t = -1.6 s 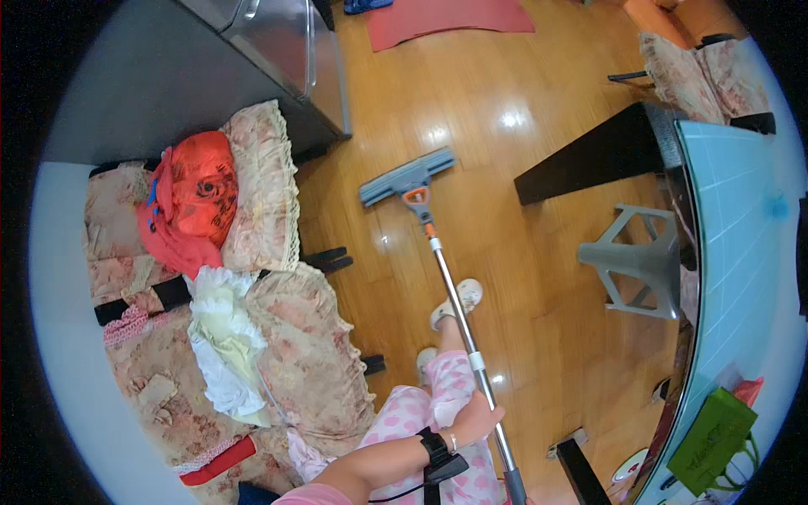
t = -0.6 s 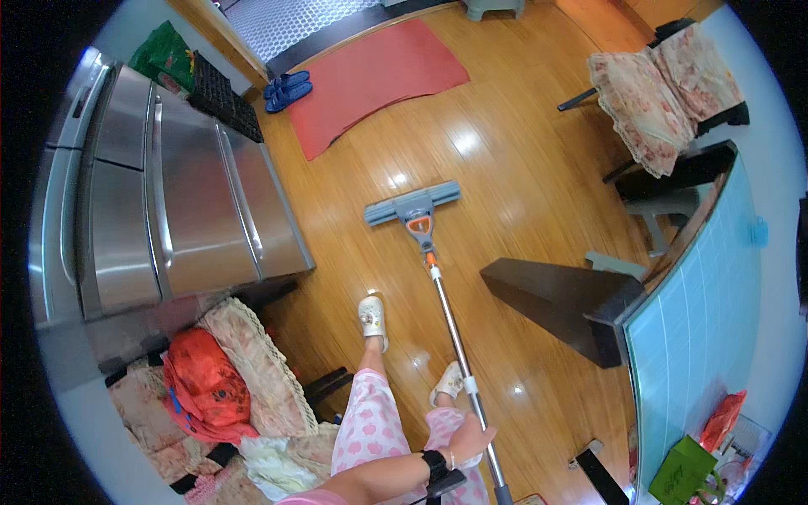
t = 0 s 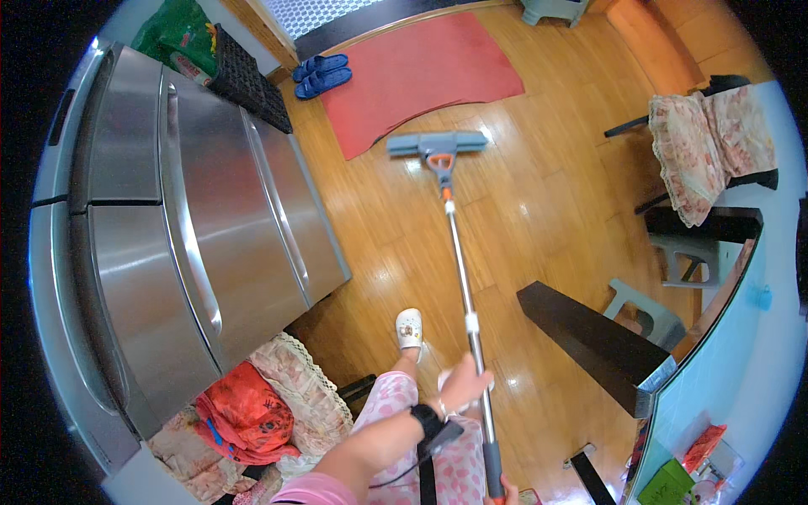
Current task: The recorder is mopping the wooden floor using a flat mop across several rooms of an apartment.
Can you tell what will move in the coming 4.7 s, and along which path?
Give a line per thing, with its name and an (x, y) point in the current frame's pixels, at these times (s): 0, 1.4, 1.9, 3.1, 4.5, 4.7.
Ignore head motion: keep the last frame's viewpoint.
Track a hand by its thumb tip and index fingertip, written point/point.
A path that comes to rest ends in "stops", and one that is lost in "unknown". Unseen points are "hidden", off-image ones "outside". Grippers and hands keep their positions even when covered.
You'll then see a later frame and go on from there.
grey and orange flat mop: (458, 252) (466, 405) (448, 335) (598, 180) (558, 50) (550, 33)
white tissue: (449, 381) (506, 504) (472, 456) (550, 260) (569, 95) (548, 76)
left hand: (490, 368)/(475, 365) (521, 475)/(511, 485) (491, 424)/(476, 425) (593, 277)/(574, 270) (573, 85)/(568, 91) (558, 71)/(550, 77)
right hand: (488, 502)/(502, 479) outside outside (585, 403)/(590, 387) (659, 170)/(653, 169) (625, 130)/(622, 132)

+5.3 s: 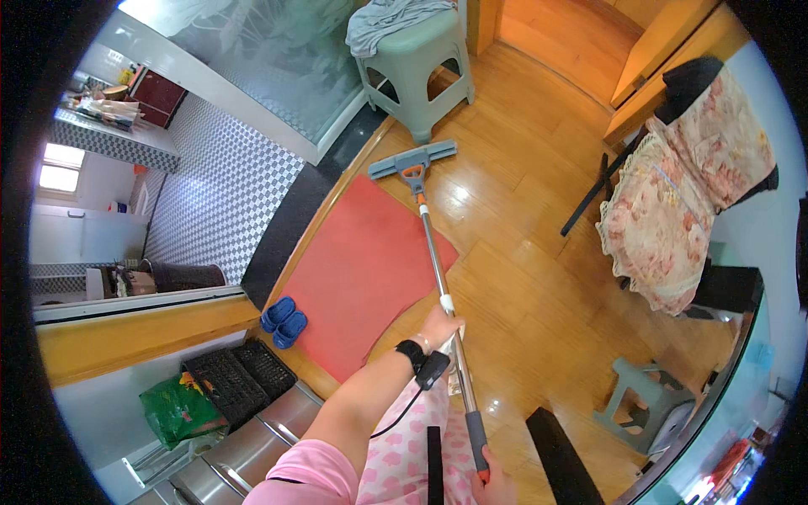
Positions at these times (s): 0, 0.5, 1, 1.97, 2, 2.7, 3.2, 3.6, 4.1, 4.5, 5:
grey and orange flat mop: (434, 255) (413, 267) (383, 254) (378, 253) (381, 249) (459, 315) (481, 273) (486, 280) (487, 284) (477, 351) (486, 322)
white tissue: (449, 343) (428, 357) (399, 369) (413, 331) (414, 328) (428, 335) (438, 340) (461, 361) (443, 345) (441, 463) (450, 401)
left hand: (460, 316)/(453, 319) (439, 327)/(428, 326) (405, 331)/(397, 326) (419, 301)/(411, 309) (422, 292)/(413, 301) (459, 412)/(447, 399) (485, 340)/(472, 329) (490, 338)/(477, 330) (491, 347)/(477, 336) (475, 444)/(463, 434) (482, 412)/(469, 402)
right hand: (476, 479)/(485, 455) (432, 483)/(448, 459) (382, 488)/(399, 469) (450, 469)/(463, 443) (448, 461)/(465, 434) outside (444, 490)/(464, 471) (453, 489)/(474, 470) (450, 491)/(470, 474) outside outside

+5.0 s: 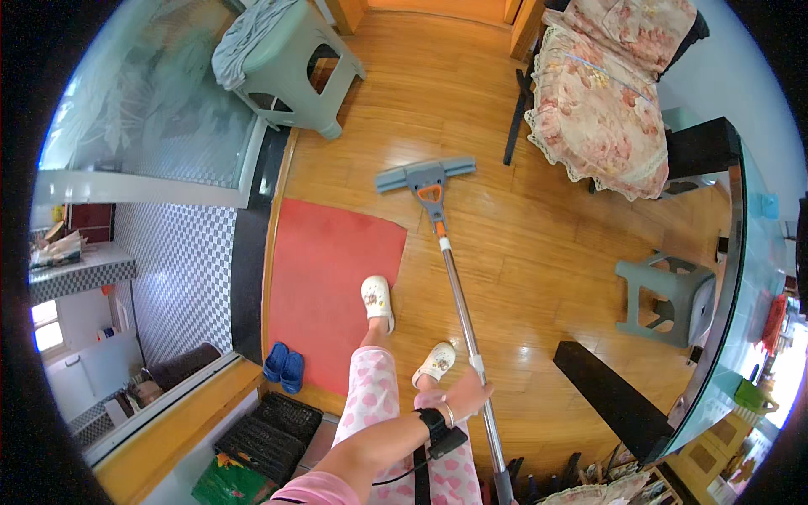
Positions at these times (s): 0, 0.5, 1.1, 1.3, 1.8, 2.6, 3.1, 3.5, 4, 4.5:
grey and orange flat mop: (457, 288) (447, 238) (452, 250) (452, 244) (473, 232) (461, 185) (464, 217) (470, 243) stops
white tissue: (460, 382) (439, 321) (443, 359) (431, 330) (401, 255) (492, 146) (485, 124) (485, 124) (485, 124) (484, 117)
left hand: (491, 381)/(475, 375) (461, 283)/(451, 288) (467, 310)/(461, 317) (472, 320)/(464, 327) (421, 189)/(417, 194) (474, 71)/(479, 62) (473, 138)/(471, 135) (440, 142)/(441, 142) (454, 129)/(451, 129) (484, 127)/(481, 126)
right hand: outside outside/(476, 483) (456, 268)/(463, 240) (441, 209)/(453, 210) (461, 225)/(470, 238) (447, 177)/(458, 193) (454, 210)/(465, 223) (460, 238)/(471, 243) stops

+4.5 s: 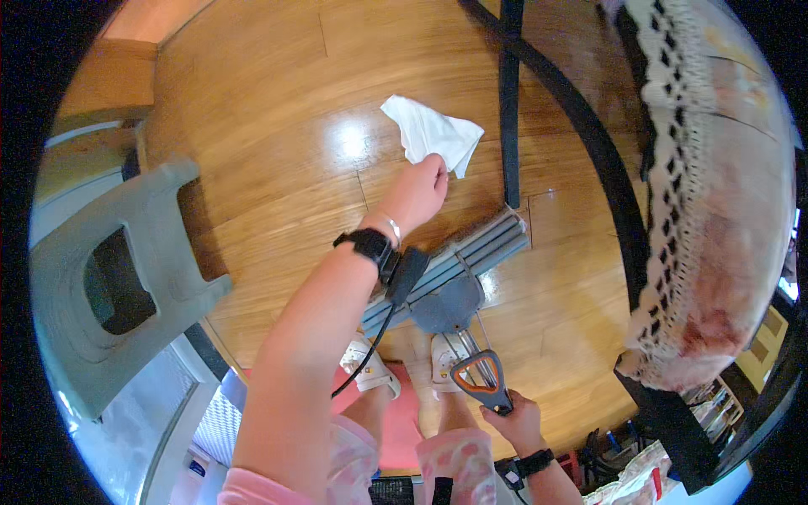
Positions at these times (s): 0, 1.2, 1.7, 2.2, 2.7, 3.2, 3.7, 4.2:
grey and orange flat mop: (496, 399) outside outside outside outside outside outside outside
white tissue: (433, 133) (777, 173) stops
left hand: (444, 174)/(437, 170) outside outside outside outside outside outside outside
right hand: (482, 407)/(497, 396) outside outside outside outside outside outside outside

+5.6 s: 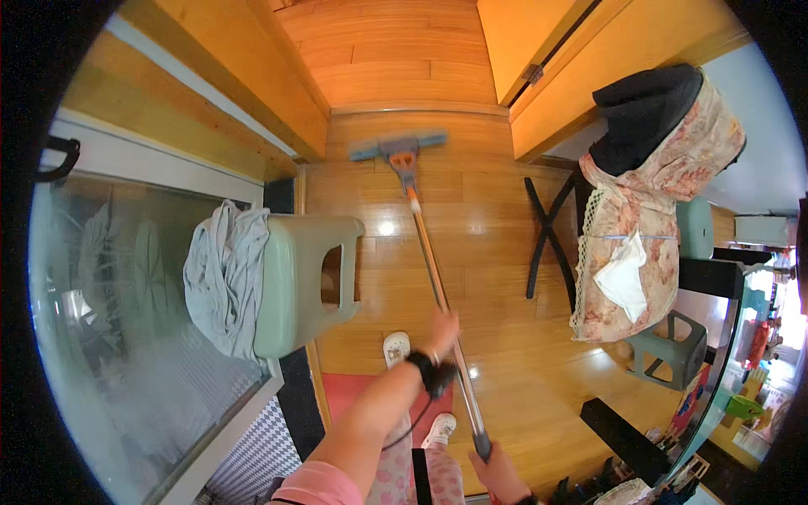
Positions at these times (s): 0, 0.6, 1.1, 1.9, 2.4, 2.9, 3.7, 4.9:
grey and orange flat mop: (424, 240) (398, 276) (389, 255) (427, 210) (444, 230) (432, 151) (417, 185) (454, 143)
left hand: (443, 307)/(442, 325) (449, 348)/(440, 353) (445, 311)/(446, 321) (504, 261)/(504, 278) (498, 305)/(484, 320) (484, 212)/(474, 225) (471, 245)/(469, 260) (502, 257)/(465, 230)
right hand: (467, 454)/(479, 444) (526, 493)/(529, 475) (577, 432)/(578, 412) (651, 372)/(647, 350) (607, 471)/(610, 440) (594, 402)/(602, 369) (614, 420)/(620, 378) (527, 401)/(530, 381)

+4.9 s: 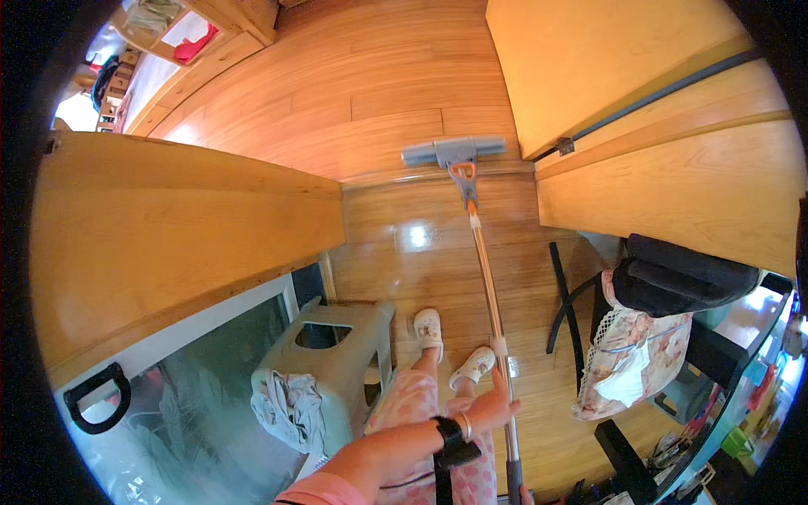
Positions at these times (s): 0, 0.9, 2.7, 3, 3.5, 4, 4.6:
grey and orange flat mop: (485, 268) (488, 243) (425, 229) (349, 100) (351, 54) (470, 174) (387, 7)
left hand: (518, 398)/(492, 365) (511, 377)/(486, 345) (503, 326)/(486, 322) (397, 157)/(389, 157) (405, 143)/(405, 148) (559, 313)/(557, 329) (423, 49)/(412, 57)
right hand: (511, 504)/(519, 487) (499, 499)/(507, 482) (559, 460)/(561, 437) (473, 271)/(470, 242) (456, 134)/(455, 117) (573, 442)/(573, 428) (437, 83)/(447, 69)

